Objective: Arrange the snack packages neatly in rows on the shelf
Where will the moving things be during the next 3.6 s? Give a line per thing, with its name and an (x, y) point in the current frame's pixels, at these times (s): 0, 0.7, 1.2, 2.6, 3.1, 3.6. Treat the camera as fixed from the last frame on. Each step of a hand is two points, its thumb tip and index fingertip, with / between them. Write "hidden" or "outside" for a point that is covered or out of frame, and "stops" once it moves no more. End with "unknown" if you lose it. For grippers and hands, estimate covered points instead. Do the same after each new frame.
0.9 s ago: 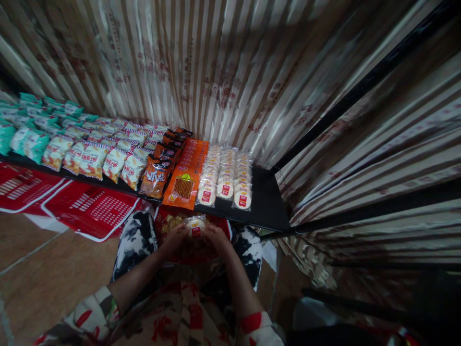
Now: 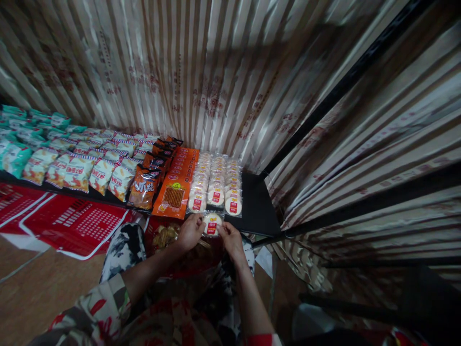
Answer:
round white rice cracker pack with red label: (212, 225) (219, 207) (218, 203) (222, 198) stops
left hand: (203, 223)/(204, 218) (206, 219)/(211, 210) (206, 219)/(211, 212) (218, 216)/(221, 210) (212, 217)/(216, 208) (199, 215)/(204, 207)
right hand: (217, 225)/(216, 225) (226, 210)/(224, 212) (224, 208)/(225, 208) (231, 206)/(231, 197) (231, 206)/(232, 196) (223, 209)/(226, 198)

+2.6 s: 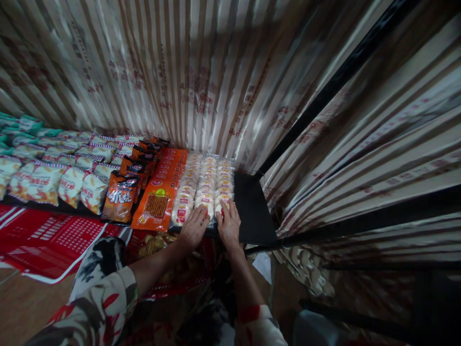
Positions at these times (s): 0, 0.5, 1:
left hand: (205, 225)/(210, 217) (198, 227)/(202, 217) (184, 226)/(189, 216)
right hand: (220, 213)/(221, 202) (220, 214)/(222, 202) (211, 217)/(215, 204)

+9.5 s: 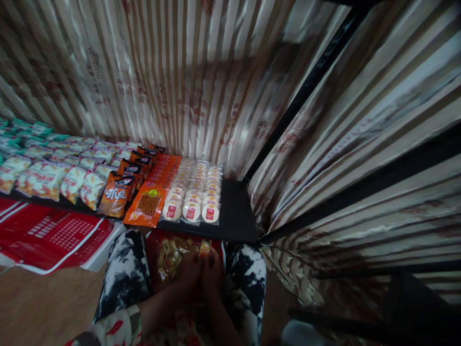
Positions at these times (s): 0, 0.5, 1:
small yellow-orange snack packet: (205, 248) (218, 236) (232, 223)
left hand: (201, 259)/(203, 260) (213, 245)/(215, 241) (227, 228)/(229, 225)

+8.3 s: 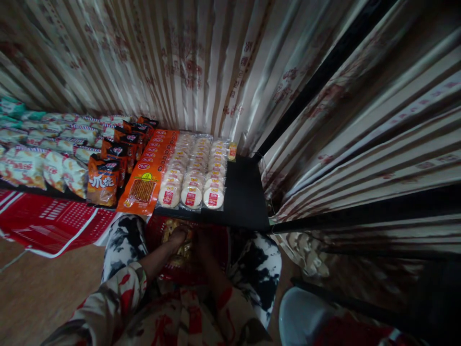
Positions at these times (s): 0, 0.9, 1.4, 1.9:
left hand: (186, 237)/(191, 232) (192, 240)/(193, 235) (202, 243)/(200, 237) (217, 234)/(215, 229)
right hand: (190, 234)/(191, 231) (194, 245)/(198, 237) (204, 249)/(207, 241) (214, 244)/(217, 244)

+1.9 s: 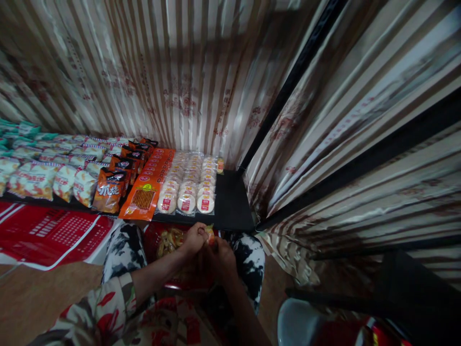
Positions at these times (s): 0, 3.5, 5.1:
small yellow-orange snack packet: (210, 235) (230, 166) (229, 162)
left hand: (209, 234)/(207, 230) (229, 172)/(231, 172) (220, 195)/(221, 184)
right hand: (207, 242)/(210, 243) (229, 171)/(232, 169) unknown

